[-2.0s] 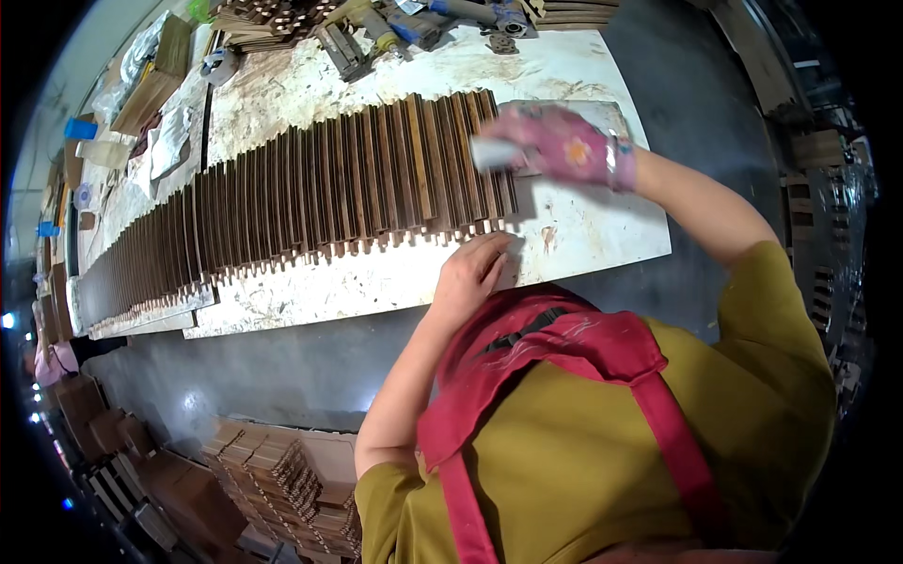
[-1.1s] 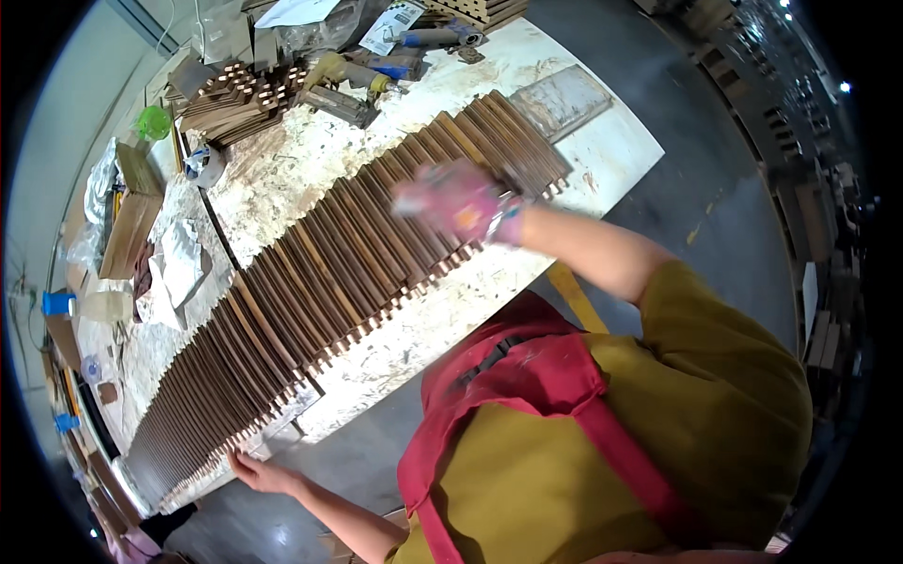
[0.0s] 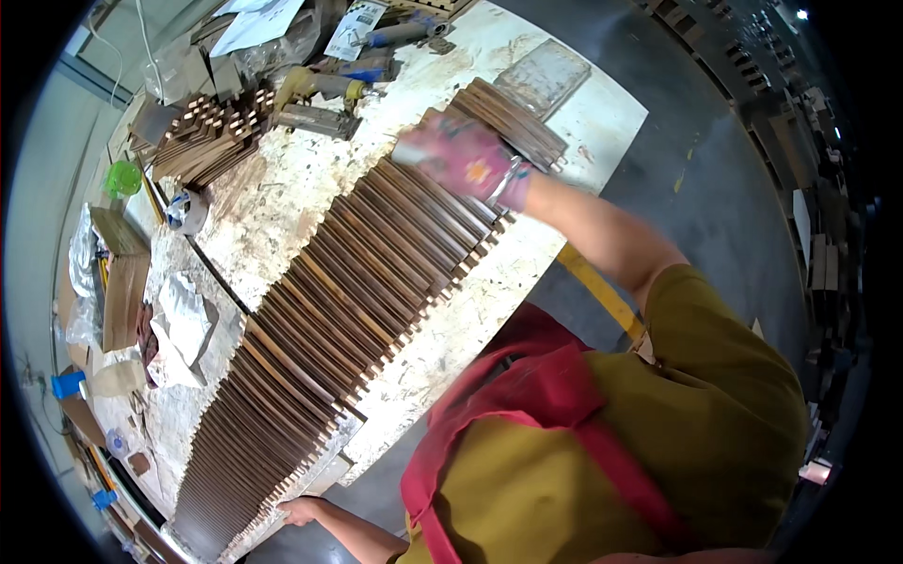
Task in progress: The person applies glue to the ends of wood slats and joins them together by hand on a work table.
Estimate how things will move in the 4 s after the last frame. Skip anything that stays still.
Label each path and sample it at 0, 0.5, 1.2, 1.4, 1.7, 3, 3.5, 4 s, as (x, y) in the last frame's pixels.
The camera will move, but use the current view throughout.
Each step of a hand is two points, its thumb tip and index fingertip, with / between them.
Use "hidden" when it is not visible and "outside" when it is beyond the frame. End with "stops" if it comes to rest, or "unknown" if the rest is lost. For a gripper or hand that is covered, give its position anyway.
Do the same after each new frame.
white sanding block: (409, 149) (306, 246) (358, 174) (380, 188) (371, 186) (438, 275) (442, 166) (525, 206)
left hand: (273, 504)/(285, 521) (274, 503)/(287, 523) (275, 504)/(288, 521) (283, 506)/(280, 516) (463, 330)/(460, 316) (468, 310)/(465, 291) (487, 289)/(481, 279) (489, 288)/(484, 276)
right hand: (425, 162)/(404, 138) (309, 227)/(334, 224) (375, 176)/(350, 156) (399, 182)/(369, 169) (388, 175)/(361, 176) (447, 261)/(415, 261) (456, 164)/(423, 159) (537, 198)/(505, 194)

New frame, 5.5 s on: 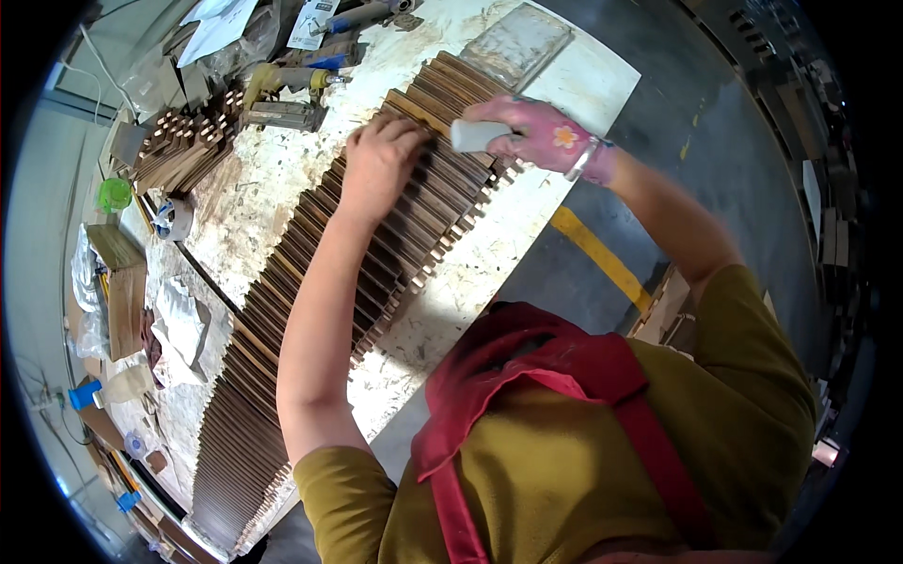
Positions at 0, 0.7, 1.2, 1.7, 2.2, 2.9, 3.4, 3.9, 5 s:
white sanding block: (477, 135) (517, 139) (274, 322) (285, 322) stops
dark wood slat: hidden hidden hidden hidden (466, 177) (433, 158) (436, 169) (482, 227) (456, 280)
left hand: (417, 151)/(422, 134) (440, 155)/(435, 145) (309, 367)/(308, 353) (319, 175)/(322, 165) (453, 181)/(460, 170) (375, 114)/(369, 114) (391, 122)/(387, 113) (397, 232)/(382, 195) (466, 272)/(455, 255)
right hand: (488, 150)/(467, 121) (528, 148)/(515, 120) (273, 327)/(286, 322) (505, 207)/(500, 191) (501, 220)/(492, 203) (493, 207)/(495, 190) (491, 226)/(496, 216) (564, 242)/(555, 215) (481, 258)/(452, 237)

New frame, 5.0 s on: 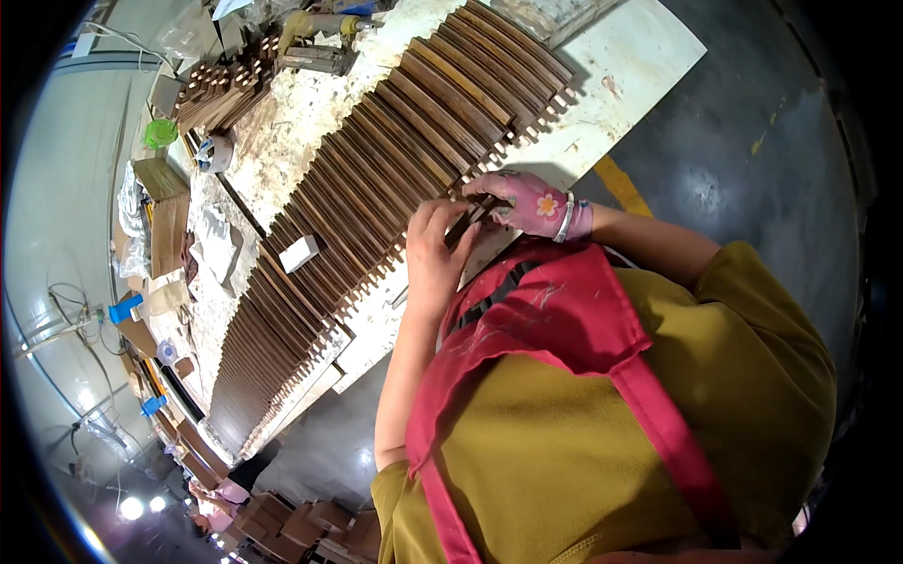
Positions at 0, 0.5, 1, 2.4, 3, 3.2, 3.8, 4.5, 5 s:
dark wood slat: (463, 233) (415, 277) (386, 326) (390, 325) (378, 328) (383, 317) (380, 327) stops
small white glue bottle: hidden hidden hidden (328, 175) (380, 208) (415, 244) (424, 262) (409, 272) hidden
left hand: (471, 227)/(461, 209) (481, 223)/(469, 208) (428, 280)/(416, 266) (426, 284)/(417, 271) (411, 287)/(402, 284) (410, 297)/(402, 294) (401, 302)/(392, 301) stops
right hand: (495, 215)/(466, 189) (506, 169)/(475, 131) (251, 131)/(248, 124) (332, 174)/(319, 163) (385, 233)/(364, 202) (429, 260)/(401, 239) (453, 255)/(409, 255) (404, 275)/(426, 269) (422, 270)/(404, 266)

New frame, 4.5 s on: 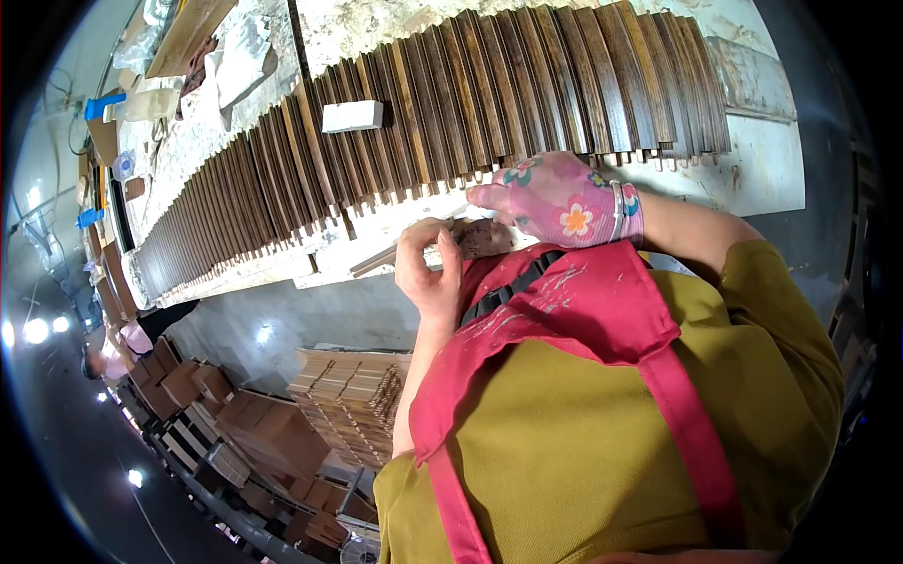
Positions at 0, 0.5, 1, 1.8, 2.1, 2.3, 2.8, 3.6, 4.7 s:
right hand: (481, 213)/(498, 216) (499, 217)/(478, 200) (493, 211)/(488, 199) (497, 210)/(482, 190) (488, 207)/(482, 195) (487, 211)/(485, 202) (487, 217)/(480, 207) (509, 213)/(480, 194) (499, 204)/(495, 192)

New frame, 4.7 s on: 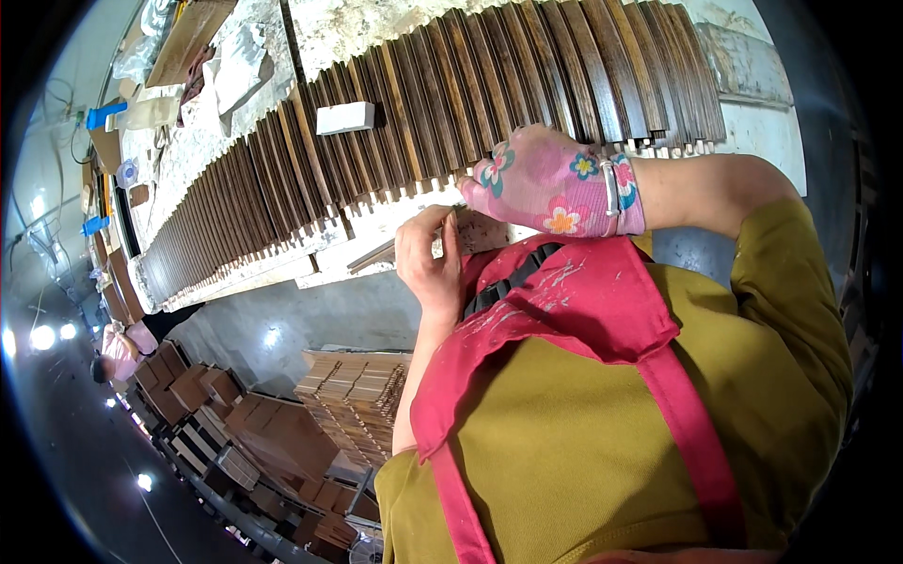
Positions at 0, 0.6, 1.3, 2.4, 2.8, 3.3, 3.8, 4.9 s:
small white glue bottle: hidden hidden hidden (518, 169) (518, 156) (517, 150) (512, 150) (514, 163)
left hand: (447, 219)/(442, 214) (448, 216)/(445, 212) (445, 217)/(441, 213) (450, 225)/(449, 208) (449, 225)/(452, 208) (451, 228)/(457, 208) (450, 231)/(457, 207) (449, 228)/(462, 202)
right hand: (491, 199)/(486, 188) (508, 195)/(489, 183) (501, 192)/(498, 180) (517, 189)/(491, 153) (529, 174)/(495, 139) (520, 166)/(490, 133) (517, 172)/(486, 131) (517, 183)/(490, 143)

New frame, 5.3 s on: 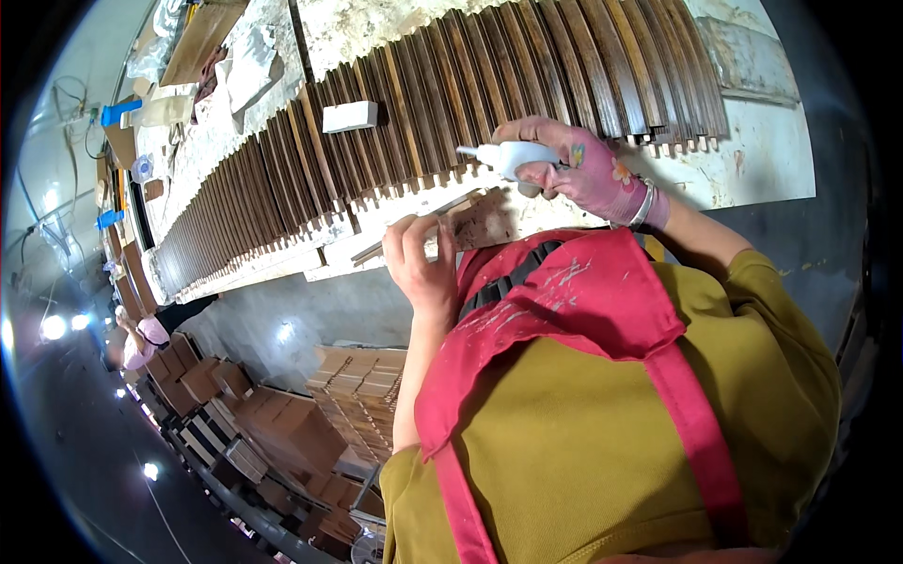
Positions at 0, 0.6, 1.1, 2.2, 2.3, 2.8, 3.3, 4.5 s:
dark wood slat: (416, 221) (407, 231) (401, 233) stops
small white glue bottle: (516, 158) (466, 210) (448, 217) (435, 226) stops
left hand: (434, 224)/(427, 218) (407, 242)/(407, 234) (385, 250)/(392, 245) stops
right hand: (518, 180)/(496, 146) (487, 218)/(463, 193) (449, 216)/(493, 233) (433, 218)/(484, 232) (433, 213)/(492, 237) (425, 210)/(475, 237) (448, 225)/(453, 213) (428, 213)/(488, 234)

